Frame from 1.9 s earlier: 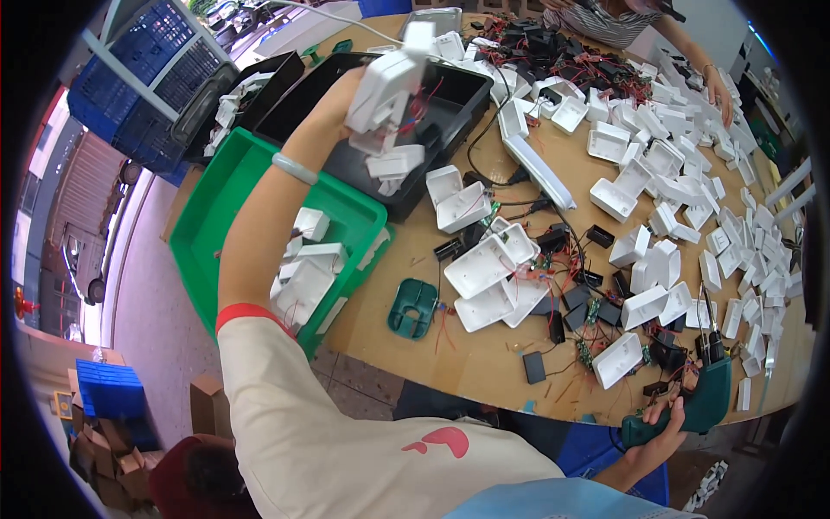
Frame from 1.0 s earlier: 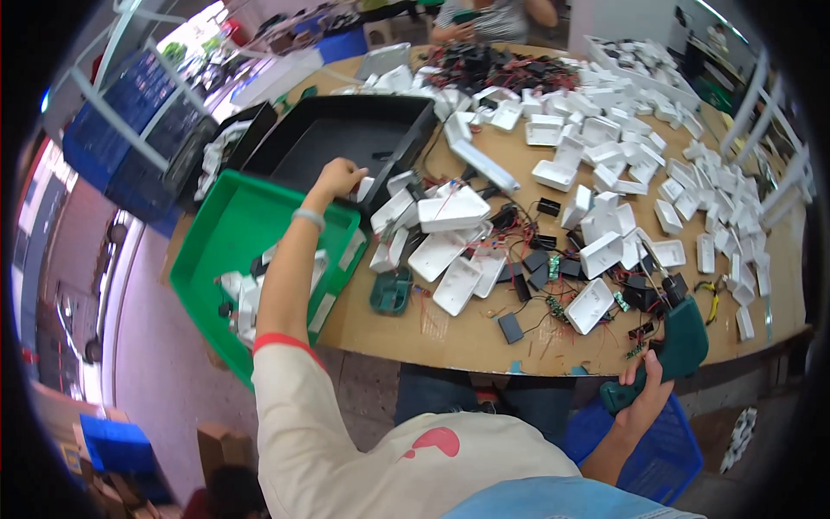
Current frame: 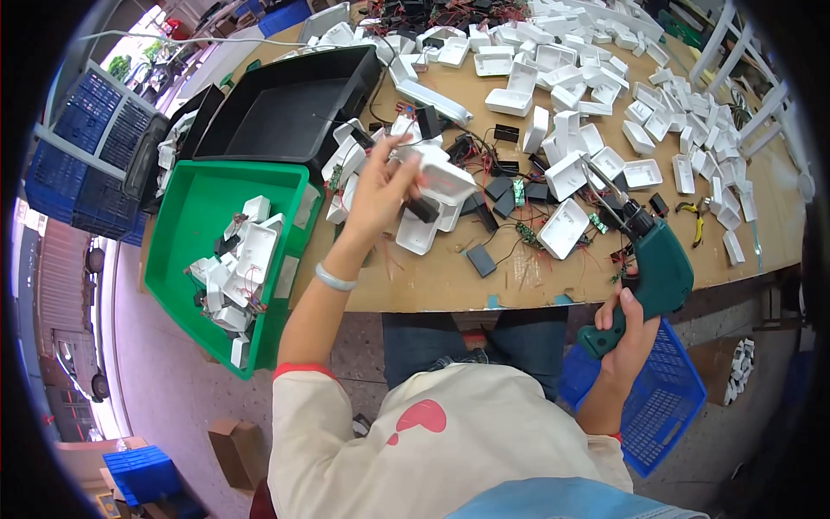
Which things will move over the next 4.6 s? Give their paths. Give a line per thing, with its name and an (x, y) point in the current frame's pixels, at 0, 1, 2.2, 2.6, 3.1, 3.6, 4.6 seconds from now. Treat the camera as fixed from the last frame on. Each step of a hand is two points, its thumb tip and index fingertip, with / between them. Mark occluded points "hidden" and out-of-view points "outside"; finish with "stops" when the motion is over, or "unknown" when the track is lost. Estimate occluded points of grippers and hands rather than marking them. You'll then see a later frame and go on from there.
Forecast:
green soldering gun: (659, 263) (656, 274) (626, 294) (620, 293) (583, 323) (562, 321) (590, 326)
white housing with wires: (438, 175) (437, 240) (451, 260) (450, 258) (455, 259) (450, 257) (441, 260)
left hand: (415, 162)/(412, 146) (459, 244)/(455, 222) (427, 273)/(432, 266) (442, 269)/(443, 259) (445, 270)/(440, 267) (446, 266)/(442, 264) (452, 288)/(455, 277)
right hand: (625, 290)/(629, 268) (622, 302)/(627, 277) (592, 322)/(598, 298) (587, 324)/(593, 299) (553, 354)/(561, 328) (537, 348)/(544, 330) (554, 353)/(563, 329)

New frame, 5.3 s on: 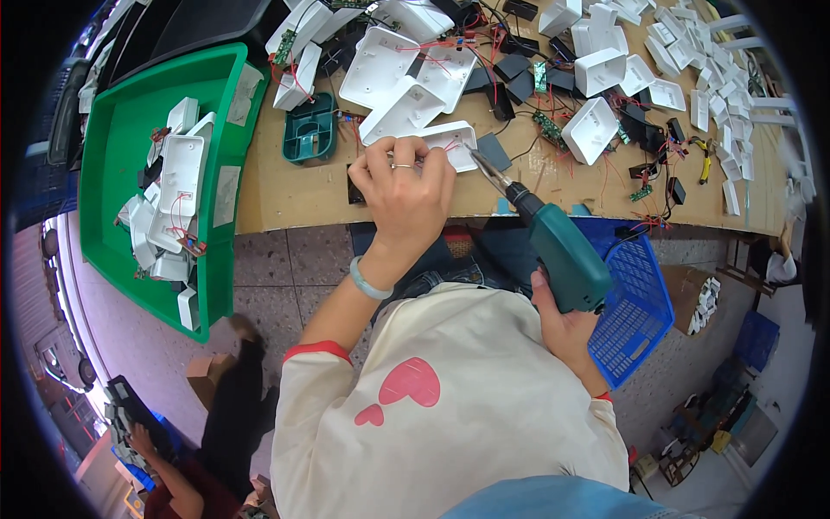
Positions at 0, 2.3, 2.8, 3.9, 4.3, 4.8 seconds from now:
green soldering gun: (565, 254) (541, 240) (540, 241) (543, 242) (588, 248) (612, 238)
right hand: (532, 279)/(541, 263) (516, 266)/(526, 254) (515, 269)/(527, 257) (517, 269)/(529, 254) (545, 272)/(555, 247) (564, 265)/(580, 233)

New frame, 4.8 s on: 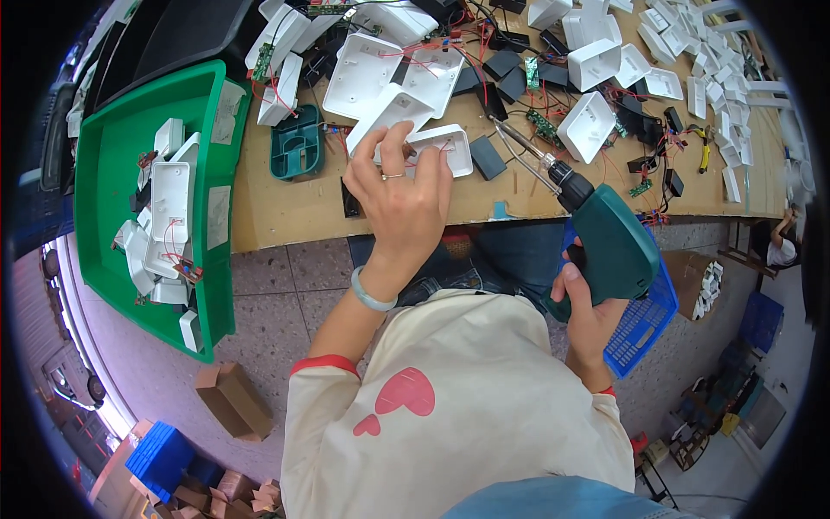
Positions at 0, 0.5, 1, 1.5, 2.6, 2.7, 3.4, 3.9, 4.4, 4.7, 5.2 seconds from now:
green soldering gun: (613, 239) (617, 232) (613, 215) (627, 221) (638, 232) (640, 231) (639, 235) (620, 252) (588, 257) (568, 248) (555, 243)
white housing with wires: (436, 153) (430, 149) (95, 212) (142, 137) stops
white housing with wires: (389, 119) (389, 119) (389, 119) (389, 119) (460, 159) (450, 156) (447, 144) (451, 146) (429, 152) stops
white housing with wires: (362, 77) (362, 77) (362, 77) (369, 71) (379, 112) stops
left hand: (437, 158)/(430, 156) (417, 149)/(410, 145) (78, 238)/(72, 233) (348, 77)/(337, 55) (437, 166)/(435, 125) (412, 169)/(402, 140) (422, 142)/(413, 138) (432, 163)/(427, 156) (415, 166)/(412, 157) (438, 163)/(433, 157) (436, 158)/(433, 154)
right hand: (564, 269)/(580, 234) (568, 260)/(579, 225) (571, 245)/(580, 216) (582, 243)/(590, 213) (593, 254)/(605, 222) (596, 254)/(608, 223) (589, 259)/(606, 227) (579, 276)/(592, 244) (554, 284)/(564, 254) (539, 272)/(548, 246) (527, 268)/(536, 253)

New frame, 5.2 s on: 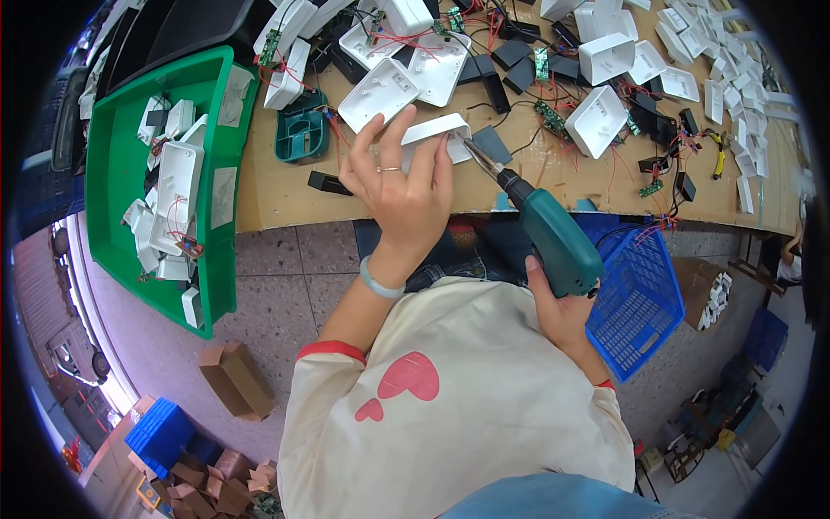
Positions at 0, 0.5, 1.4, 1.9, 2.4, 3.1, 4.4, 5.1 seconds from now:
green soldering gun: (559, 239) (547, 229) (544, 229) (542, 228) (543, 232) (543, 234) (541, 232) (566, 243)

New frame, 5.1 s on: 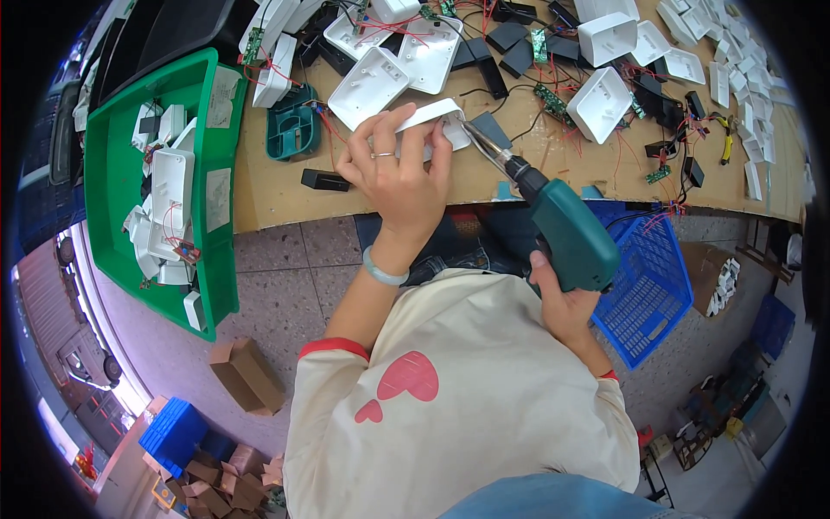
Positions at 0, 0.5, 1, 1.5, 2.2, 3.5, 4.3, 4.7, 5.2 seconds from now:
green soldering gun: (572, 232) (610, 240) (616, 235) (631, 216) (637, 214) (651, 203) (679, 217) (700, 232) (697, 237)
white housing with wires: (432, 127) (431, 126) (428, 128) (100, 190) (129, 175) (141, 161) stops
black panel with wired circuit board: (490, 134) (490, 134) (490, 134) (490, 134) (490, 134) (490, 134) (490, 134) (506, 100) (526, 56)
left hand: (434, 133)/(430, 131) (434, 132)/(428, 125) (441, 156)/(421, 132) (111, 188)/(109, 177) (138, 149)/(119, 158) (362, 103)/(348, 84) (365, 20)/(355, 14) (557, 106)/(556, 89) (470, 0)/(485, 15)
right hand: (533, 255)/(543, 230) (561, 263)/(574, 231) (565, 258)/(578, 227) (586, 238)/(599, 207) (592, 231)/(606, 202) (601, 220)/(613, 193) (638, 224)/(648, 201) (655, 230)/(668, 210) (649, 238)/(665, 216)

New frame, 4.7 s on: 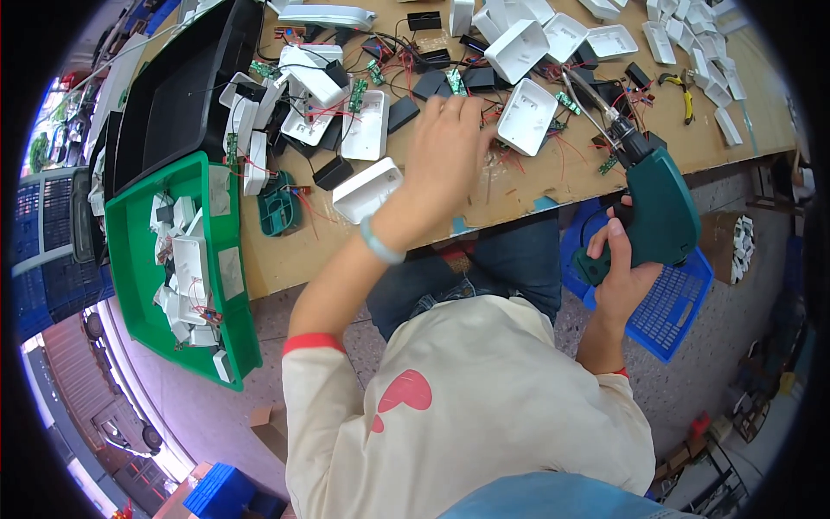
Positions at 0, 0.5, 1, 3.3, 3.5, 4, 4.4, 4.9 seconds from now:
green soldering gun: (661, 204) (660, 210) (546, 257) (503, 242) stops
black panel with wired circuit board: (436, 147) (440, 103) stops
left hand: (489, 135)/(484, 119) (362, 83)/(381, 87) (365, 199)/(360, 199) (382, 201)/(376, 202) stops
right hand: (612, 219)/(622, 194) (609, 229)/(622, 202) (515, 278)/(521, 258) (481, 268)/(488, 257) stops

